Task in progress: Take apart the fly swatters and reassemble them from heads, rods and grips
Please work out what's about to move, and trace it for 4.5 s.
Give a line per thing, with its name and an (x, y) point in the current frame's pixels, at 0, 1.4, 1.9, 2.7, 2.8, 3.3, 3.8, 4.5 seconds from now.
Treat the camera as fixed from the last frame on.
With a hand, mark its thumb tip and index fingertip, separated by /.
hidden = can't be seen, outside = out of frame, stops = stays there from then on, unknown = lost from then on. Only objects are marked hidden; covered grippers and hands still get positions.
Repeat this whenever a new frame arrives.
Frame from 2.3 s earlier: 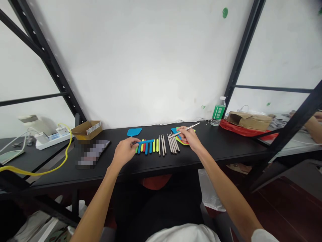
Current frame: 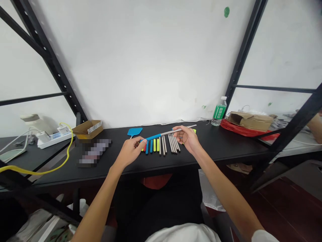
blue grip: (152, 137) (159, 141) (151, 135) (152, 137) (152, 137) (137, 133) (139, 132) (143, 134)
metal rod: (177, 130) (176, 132) (167, 131) (168, 135) (168, 135) (155, 129) (157, 128) (160, 131)
left hand: (145, 141)/(145, 147) (154, 147)/(153, 149) (142, 138)/(143, 146) (144, 139)/(143, 147) (144, 140)/(144, 148) (128, 134)/(130, 142) (129, 132)/(131, 141) (133, 134)/(135, 142)
right hand: (181, 126)/(174, 129) (176, 127)/(169, 134) (178, 128)/(175, 127) (174, 133)/(173, 136) (173, 133)/(172, 135) (190, 131)/(190, 126) (185, 135)/(185, 130) (194, 126)/(192, 127)

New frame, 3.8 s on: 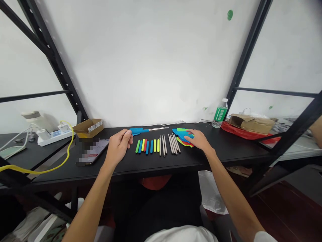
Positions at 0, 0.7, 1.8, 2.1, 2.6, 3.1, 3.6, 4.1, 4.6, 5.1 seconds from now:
blue grip: (140, 132) (144, 134) (147, 135) (147, 135) (147, 134) (147, 132) (151, 134) (149, 137) (149, 133) (150, 133)
metal rod: (158, 128) (161, 132) (164, 134) (165, 134) (164, 132) (164, 129) (167, 129) (165, 135) (165, 130) (166, 129)
blue swatter head: (185, 135) (189, 128) (187, 125) (185, 126) (185, 125) (185, 125) (187, 123) (183, 128) (185, 125) (185, 125)
left hand: (131, 132)/(132, 141) (135, 134)/(136, 142) (138, 134)/(138, 143) (138, 135)/(139, 143) (137, 133)/(139, 142) (137, 134)/(139, 142) (143, 138)/(144, 145) (143, 139)/(143, 145) (140, 136)/(143, 135) (141, 136)/(144, 136)
right hand: (185, 137)/(186, 131) (195, 127)/(193, 128) (192, 128)/(193, 124) (188, 131)/(190, 121) (188, 131)/(190, 125) (187, 130)/(190, 126) (189, 129)/(192, 126) (185, 133)/(187, 127) (187, 131)/(189, 127) (187, 130)/(190, 127)

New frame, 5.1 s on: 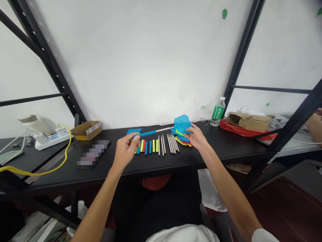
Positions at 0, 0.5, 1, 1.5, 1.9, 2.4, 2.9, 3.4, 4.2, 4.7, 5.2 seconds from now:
blue grip: (148, 134) (148, 136) (147, 147) (145, 148) (126, 145) hidden hidden hidden hidden hidden (126, 153)
metal rod: (164, 129) (163, 131) (158, 141) (157, 140) (131, 138) (133, 141) stops
blue swatter head: (183, 124) (181, 124) (176, 128) (174, 128) (137, 128) (138, 132) stops
green grip: (136, 148) (136, 148) (136, 148) (136, 148) (136, 148) (136, 148) (137, 145) (136, 144) (156, 140) (158, 141) (163, 142)
metal rod: (176, 143) (176, 143) (176, 143) (176, 143) (176, 143) (176, 143) (176, 143) (177, 143) (184, 128) (182, 129) (180, 131)
left hand: (139, 137)/(142, 137) (140, 138)/(140, 150) (152, 146)/(150, 153) (149, 147)/(150, 148) (128, 144)/(128, 141) (130, 148)/(131, 146) (137, 149)/(134, 153) (133, 148)/(131, 149) (149, 145)/(149, 146) (150, 146)/(150, 146) (155, 149)/(158, 146)
right hand: (185, 130)/(188, 126) (184, 130)/(185, 124) (179, 133)/(180, 126) (177, 134)/(177, 126) (176, 134)/(178, 127) (179, 139)/(177, 135) (178, 144)/(179, 146) (178, 146)/(182, 150) (180, 126)/(176, 131) (178, 128)/(173, 133) (171, 132)/(167, 138)

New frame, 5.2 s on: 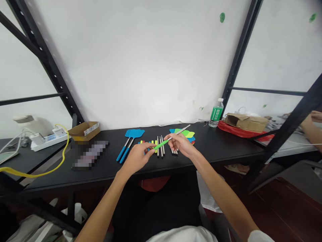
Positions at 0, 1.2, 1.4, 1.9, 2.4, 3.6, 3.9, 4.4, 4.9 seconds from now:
green grip: (162, 144) (150, 139) (150, 139) (148, 142) (140, 139) (145, 141) stops
metal rod: (179, 132) (167, 135) (167, 135) (166, 137) (159, 134) (164, 137) (164, 137) (163, 135) (163, 133)
green swatter head: (182, 132) (182, 132) (182, 132) (182, 132) (180, 132) (190, 123) (184, 126) stops
left hand: (154, 150)/(157, 147) (143, 139)/(147, 140) (143, 139)/(147, 140) (146, 141)/(149, 140) (141, 140)/(142, 139) (146, 141)/(147, 140) stops
right hand: (170, 134)/(165, 140) (175, 132)/(175, 135) (175, 132)/(175, 136) (172, 133)/(172, 140) (180, 137)/(180, 139) (187, 130)/(191, 125) (188, 126)/(189, 126) (184, 129)/(188, 123) (184, 129)/(189, 123)

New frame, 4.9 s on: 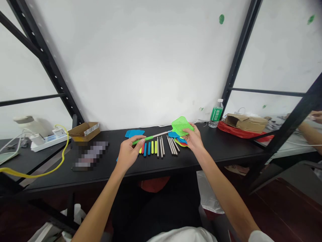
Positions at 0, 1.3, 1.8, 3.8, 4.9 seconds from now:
green grip: (143, 140) (145, 141) (145, 141) (113, 158) (113, 158)
metal rod: (163, 134) (161, 134) (160, 135) (121, 144) (121, 144)
green swatter head: (182, 126) (179, 127) (178, 128) (126, 135) (126, 135)
left hand: (144, 140)/(146, 139) (148, 142)/(149, 140) (147, 143)/(149, 141) (134, 146)/(133, 144) (130, 149)/(131, 142)
right hand: (184, 130)/(188, 124) (180, 131)/(186, 125) (179, 131)/(185, 127) (179, 143)/(178, 144) (176, 142)/(182, 147)

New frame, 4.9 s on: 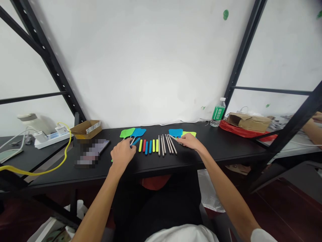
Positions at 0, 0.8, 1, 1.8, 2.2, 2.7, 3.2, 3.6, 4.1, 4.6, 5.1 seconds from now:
blue grip: (136, 142) (145, 139) (145, 141) (141, 135) (141, 135) (146, 137) (152, 141) (156, 143) stops
metal rod: (178, 141) (188, 127) (189, 129) (186, 130) (184, 131) (183, 131) (179, 130) (177, 131) stops
left hand: (131, 147)/(132, 140) (135, 142)/(139, 140) (136, 143)/(140, 141) (138, 141)/(141, 140) (140, 142)/(140, 141) (142, 144)/(146, 143) (146, 147)/(150, 144) (148, 149)/(152, 145) stops
right hand: (177, 140)/(183, 145) (180, 131)/(179, 130) (178, 132)/(177, 131) (177, 129)/(177, 131) (175, 131)/(176, 132) (175, 131)/(177, 131) (174, 130)/(175, 132) (173, 132)/(174, 133) (172, 132)/(173, 134) stops

